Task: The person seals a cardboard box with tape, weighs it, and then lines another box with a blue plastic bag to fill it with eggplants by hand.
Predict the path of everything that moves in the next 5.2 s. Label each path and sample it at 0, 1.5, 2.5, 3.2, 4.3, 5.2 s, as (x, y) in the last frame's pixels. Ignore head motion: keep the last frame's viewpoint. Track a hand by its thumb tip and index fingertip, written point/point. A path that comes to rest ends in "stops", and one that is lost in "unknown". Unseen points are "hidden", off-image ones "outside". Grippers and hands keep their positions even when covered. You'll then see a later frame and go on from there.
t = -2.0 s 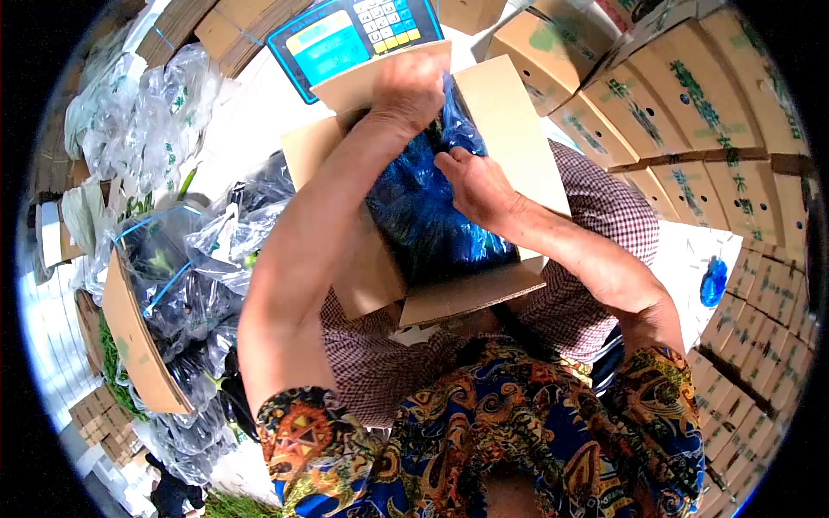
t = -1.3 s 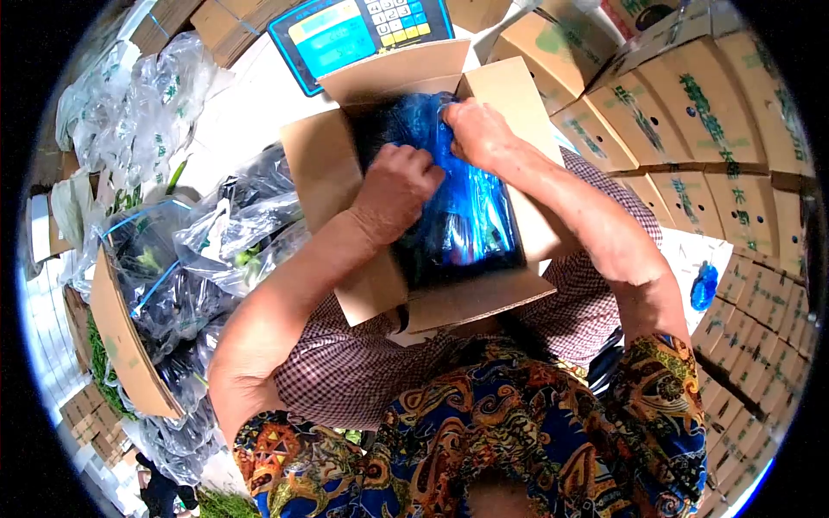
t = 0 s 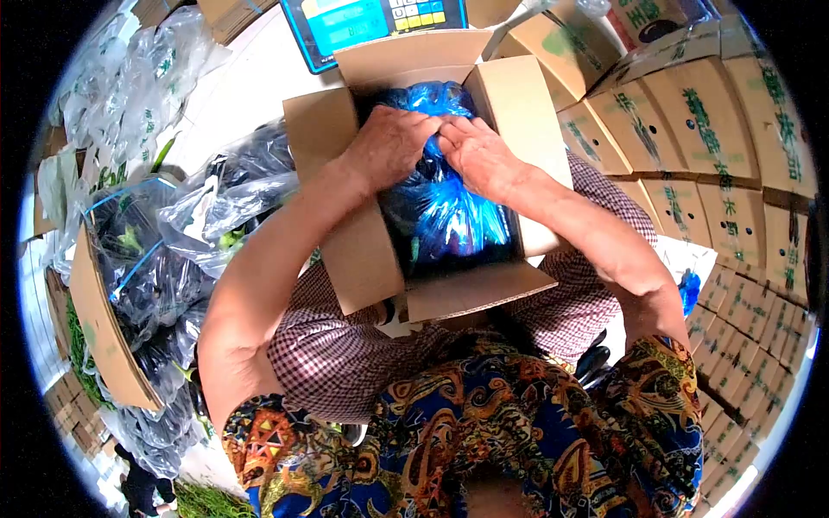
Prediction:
blue plastic liner bag: (447, 188) (445, 209) (443, 211) (462, 168) hidden hidden
left hand: (418, 144)/(431, 129) (395, 120)/(401, 104) (410, 168)/(412, 157) (437, 227)/(437, 137) (432, 124)/(409, 80) (431, 107)/(414, 64)
right hand: (457, 155)/(441, 142) (424, 161)/(419, 135) (451, 184)/(452, 145) (511, 182)/(542, 121) (464, 218)/(462, 178) (472, 195)/(467, 131)

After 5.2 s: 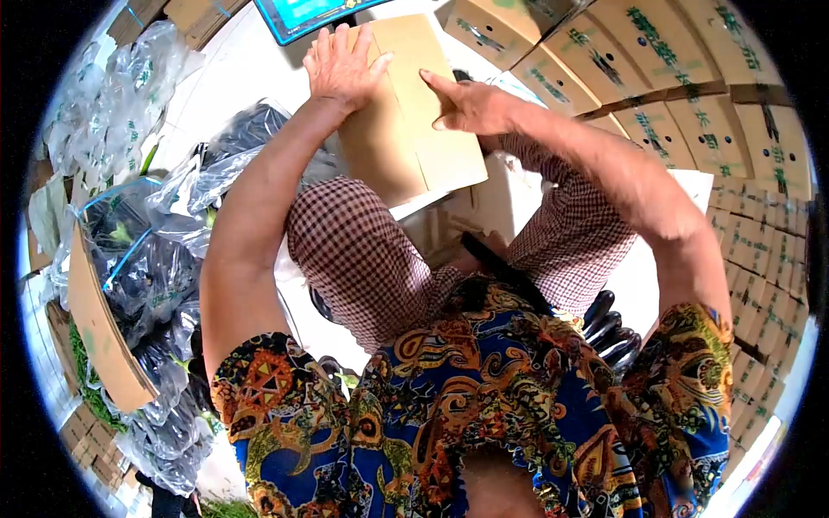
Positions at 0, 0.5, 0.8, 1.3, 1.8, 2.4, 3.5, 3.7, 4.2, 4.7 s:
cardboard box: (402, 114) (400, 119) (404, 124) (407, 119) (412, 118) (412, 133) (403, 114) (403, 114) (403, 114) (412, 114)
yellow tape dispenser: hidden (574, 176) (574, 176) (562, 183) (595, 80) (375, 33) (358, 60) (365, 64) (363, 74) (363, 73)
left hand: (388, 57)/(367, 24) (395, 42)/(383, 11) (403, 35)/(396, 11) (412, 29)/(400, 18) (423, 25)/(402, 17) (373, 20)/(365, 4) (269, 102)/(279, 112) (259, 130)/(265, 139) (320, 130)/(318, 137) (343, 131)/(337, 124)
right hand: (437, 128)/(425, 73) (455, 104)/(428, 53) (559, 150)/(567, 130) (569, 195)/(579, 190) (606, 94)/(594, 92) (411, 77)/(410, 35) (419, 90)/(418, 47) (426, 88)/(423, 47) (424, 91)/(419, 53) (420, 92)/(418, 55)

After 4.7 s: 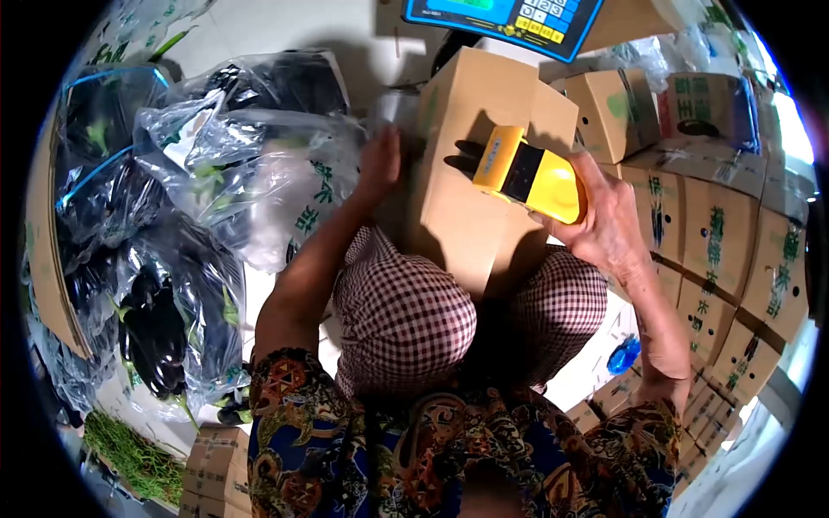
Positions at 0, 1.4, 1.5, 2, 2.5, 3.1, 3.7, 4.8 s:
cardboard box: (486, 175) (510, 184) (512, 184) (504, 183) (500, 189) (486, 185) (497, 184) (514, 187)
yellow tape dispenser: (527, 176) (602, 218) (600, 218) (577, 220) (540, 189) (546, 200) (581, 225) (533, 166)
left hand: (402, 141)/(398, 127) (529, 96)/(538, 77) (532, 96)/(538, 76) (453, 155)/(453, 136) (402, 105)/(432, 119) (424, 107)/(403, 91) (422, 108)/(400, 94) (451, 95)/(468, 112)
right hand: (543, 210)/(567, 171) (606, 238)/(615, 211) (601, 237)/(609, 211) (570, 231)/(586, 213) (554, 207)/(557, 181) (555, 221)/(566, 184) (577, 242)/(594, 222) (535, 190)/(546, 158)

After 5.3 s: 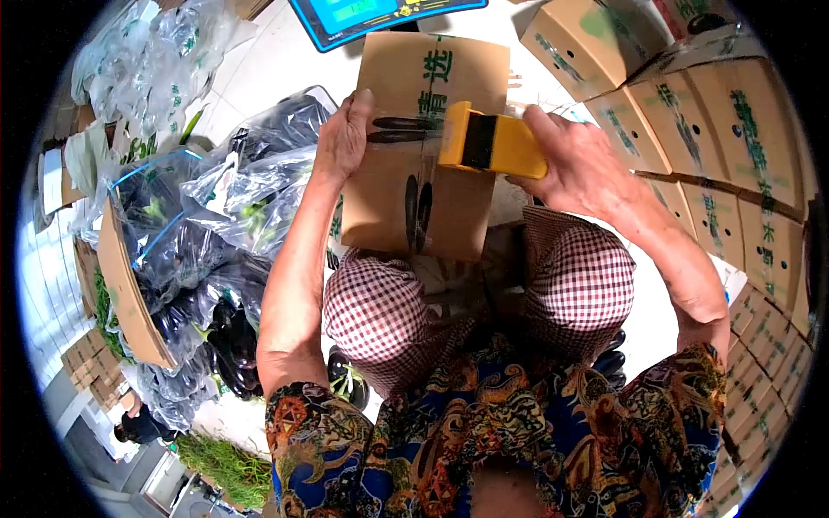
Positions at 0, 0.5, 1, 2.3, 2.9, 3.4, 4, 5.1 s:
cardboard box: (425, 148) (421, 144) (420, 143) (474, 185) (443, 161) (453, 178) (466, 166) (466, 166)
yellow tape dispenser: (490, 142) (560, 180) (543, 176) (532, 123) (561, 92) (592, 158) (612, 178) (561, 125)
left hand: (362, 95)/(361, 96) (366, 90)/(358, 97) (361, 93)/(355, 104) (389, 182)/(391, 171) (344, 149)/(355, 166) (359, 101)/(372, 102) (333, 190)/(326, 175) (487, 90)/(504, 122)
right hand: (528, 169)/(538, 132) (563, 197)/(577, 174) (568, 192)/(564, 162) (527, 105)/(523, 110) (580, 71)/(559, 71) (607, 144)/(588, 142) (625, 191)/(614, 152) (551, 189)/(582, 116)

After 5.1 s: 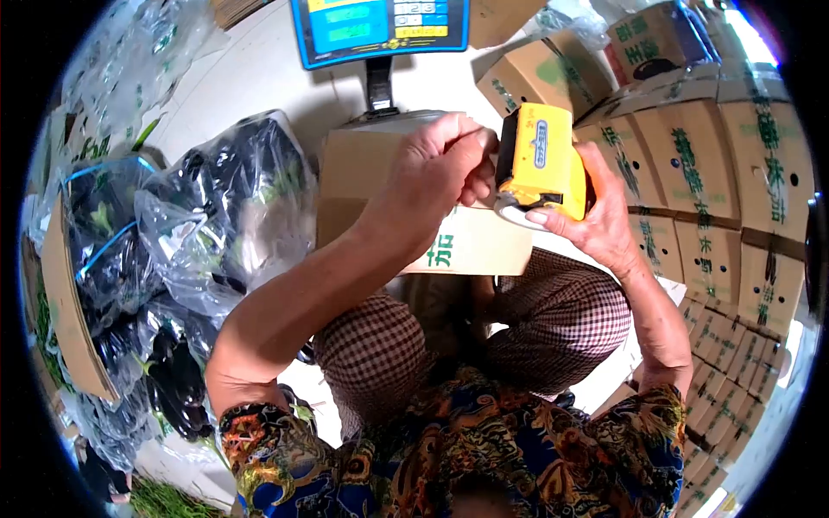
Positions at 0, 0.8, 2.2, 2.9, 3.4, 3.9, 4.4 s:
cardboard box: (425, 201) (425, 201) (427, 200) (399, 210) (429, 204) (451, 205) (452, 201)
yellow tape dispenser: (539, 163) (417, 198) (392, 200) (403, 198) (542, 207) (554, 213) (508, 220)
left hand: (492, 129)/(496, 158) (230, 191)/(240, 200) (338, 194)/(334, 182) (340, 139)/(341, 121) (355, 137)/(336, 110) (353, 137)/(333, 116) (334, 129)/(315, 115)
right hand: (529, 216)/(555, 156) (436, 240)/(448, 173) (405, 226)/(405, 179) (423, 215)/(425, 175) (564, 224)/(569, 194) (559, 232)/(570, 206) (513, 225)/(518, 207)

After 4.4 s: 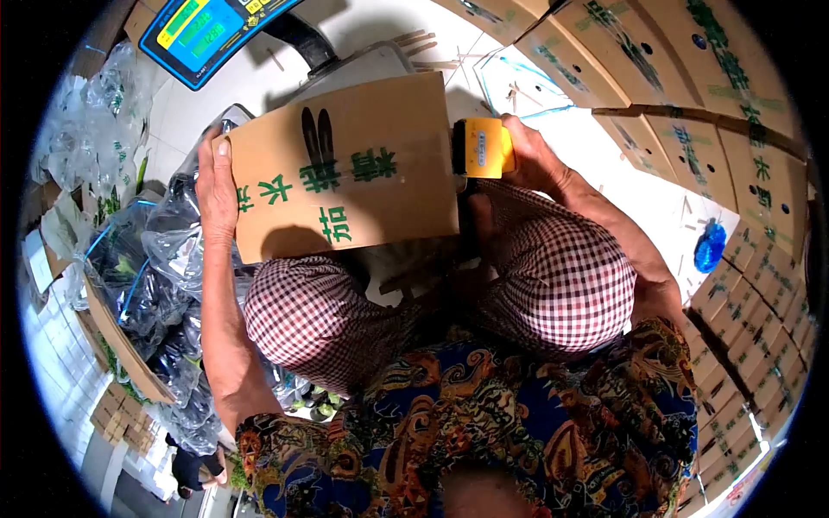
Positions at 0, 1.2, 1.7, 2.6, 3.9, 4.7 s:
cardboard box: (345, 168) (409, 157) (407, 161) (388, 162) outside outside
yellow tape dispenser: (483, 148) (513, 138) (566, 179) stops
left hand: (222, 140)/(216, 126) (270, 123)/(274, 121) (240, 135)/(285, 124) (233, 134)/(273, 119) outside outside
right hand: (493, 153)/(494, 128) (514, 153)/(516, 141) (518, 101)/(493, 95) (505, 158)/(485, 165) outside unknown

